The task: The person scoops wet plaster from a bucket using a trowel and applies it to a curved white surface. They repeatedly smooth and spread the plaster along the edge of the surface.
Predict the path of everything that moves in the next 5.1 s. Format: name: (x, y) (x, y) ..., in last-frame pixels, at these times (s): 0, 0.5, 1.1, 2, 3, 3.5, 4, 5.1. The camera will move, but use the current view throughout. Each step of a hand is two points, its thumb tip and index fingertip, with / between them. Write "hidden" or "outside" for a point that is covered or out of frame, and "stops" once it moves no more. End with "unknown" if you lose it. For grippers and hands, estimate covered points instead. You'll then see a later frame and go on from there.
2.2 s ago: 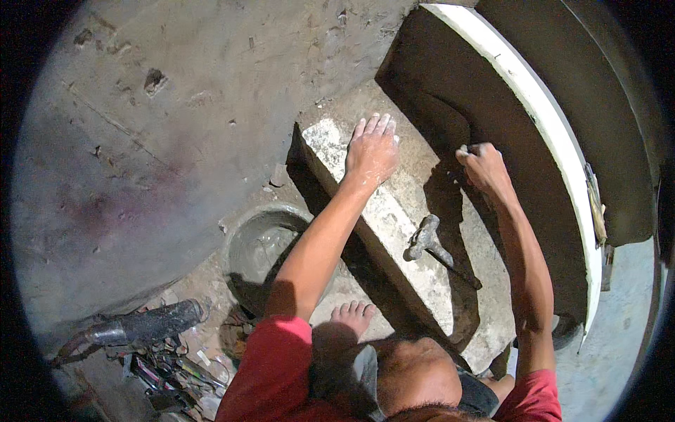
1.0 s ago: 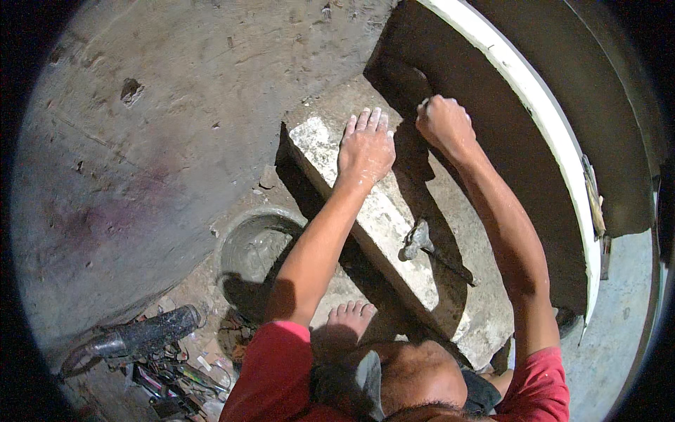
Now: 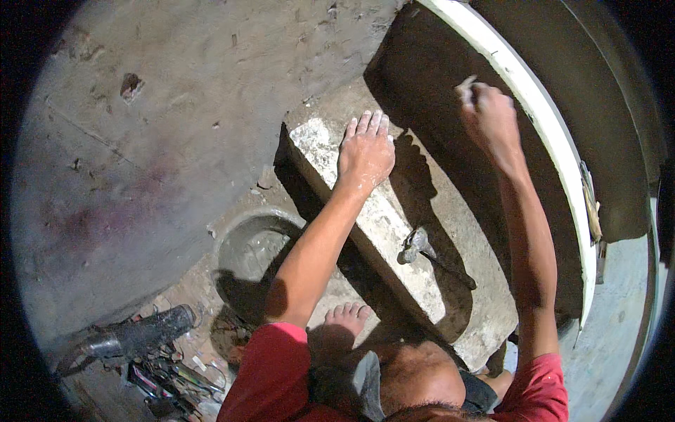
pointed steel trowel: (445, 61) (418, 72) (436, 80) (425, 108) (464, 48) (511, 89) (457, 158) (467, 105)
left hand: (389, 139)/(381, 118) (389, 137)/(380, 116) (391, 140)/(380, 118) (388, 139)/(378, 116) (381, 140)/(373, 118) (377, 138)/(370, 115) stops
right hand: (463, 92)/(469, 100) (431, 104)/(442, 113) (446, 119)/(456, 121) (435, 138)/(445, 145) (463, 90)/(469, 98) (508, 137)/(509, 140) (463, 194)/(469, 194) (467, 140)/(470, 148)

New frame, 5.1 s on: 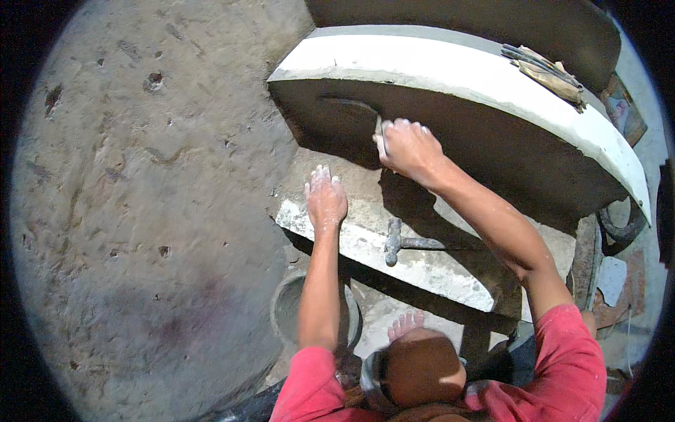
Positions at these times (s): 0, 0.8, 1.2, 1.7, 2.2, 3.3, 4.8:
pointed steel trowel: (359, 114) (412, 112) (502, 69) (431, 157) (595, 54) hidden (522, 221)
left hand: (337, 181)/(324, 168) (335, 182)/(322, 168) (333, 181)/(320, 168) (333, 181)/(321, 169) (330, 179)/(319, 168) (447, 255)/(460, 240) (441, 252)/(438, 231)
right hand: (379, 138)/(393, 138) (435, 142)/(447, 143) (522, 136)/(521, 127) (455, 184)/(462, 179) (592, 91)/(583, 106) unknown

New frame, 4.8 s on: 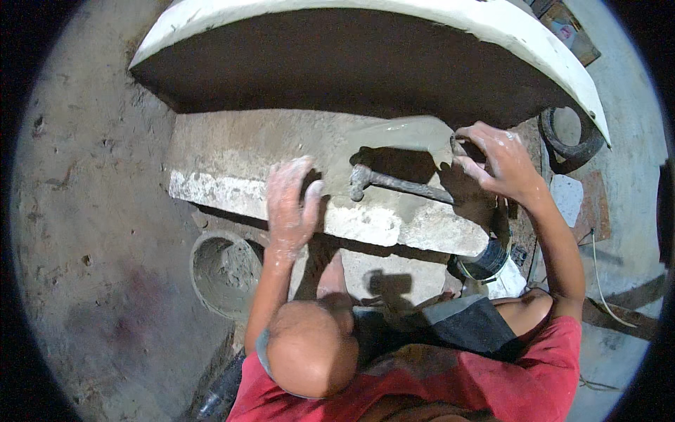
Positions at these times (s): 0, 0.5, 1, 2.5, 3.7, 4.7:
pointed steel trowel: (417, 135) (384, 125) (496, 167) hidden hidden hidden
cement-crusted hammer: (390, 185) (382, 202) (374, 218) (387, 221) hidden hidden
black bucket with yellow handle: (481, 260) (481, 260) (481, 260) (481, 260) (445, 156) (422, 144)
paintbrush with yellow handle: hidden hidden hidden (501, 255) (472, 117) (466, 119)
left hand: (318, 186)/(309, 163) (356, 208)/(341, 191) (345, 223)/(329, 201) (338, 195)/(330, 172) (313, 112)/(346, 110) (326, 125)/(341, 130)
right hand: (461, 160)/(461, 136) (423, 138)/(434, 140) (534, 174)/(541, 175) (509, 289)/(515, 283) (597, 113)/(587, 108) (563, 78)/(530, 70)

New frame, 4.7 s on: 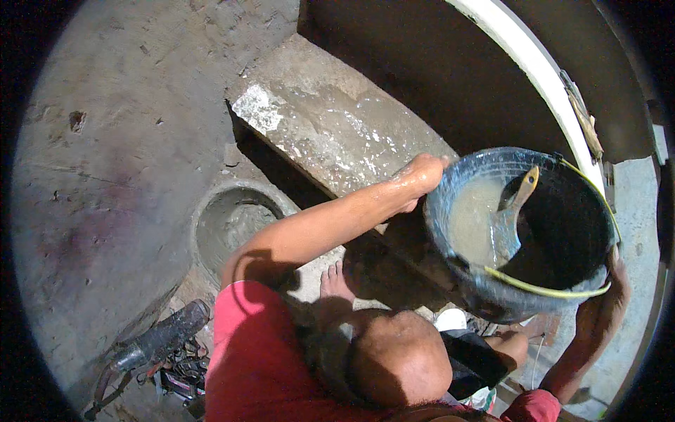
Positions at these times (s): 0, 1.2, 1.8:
black bucket with yellow handle: (521, 232) (498, 322) (475, 341)
paintbrush with yellow handle: (513, 213) (483, 273) (412, 326)
left hand: (443, 160)/(448, 172) (520, 301)/(523, 280) (499, 384)/(487, 348)
right hand: (617, 255)/(603, 238) (549, 348)/(549, 338) (477, 331)/(487, 285)

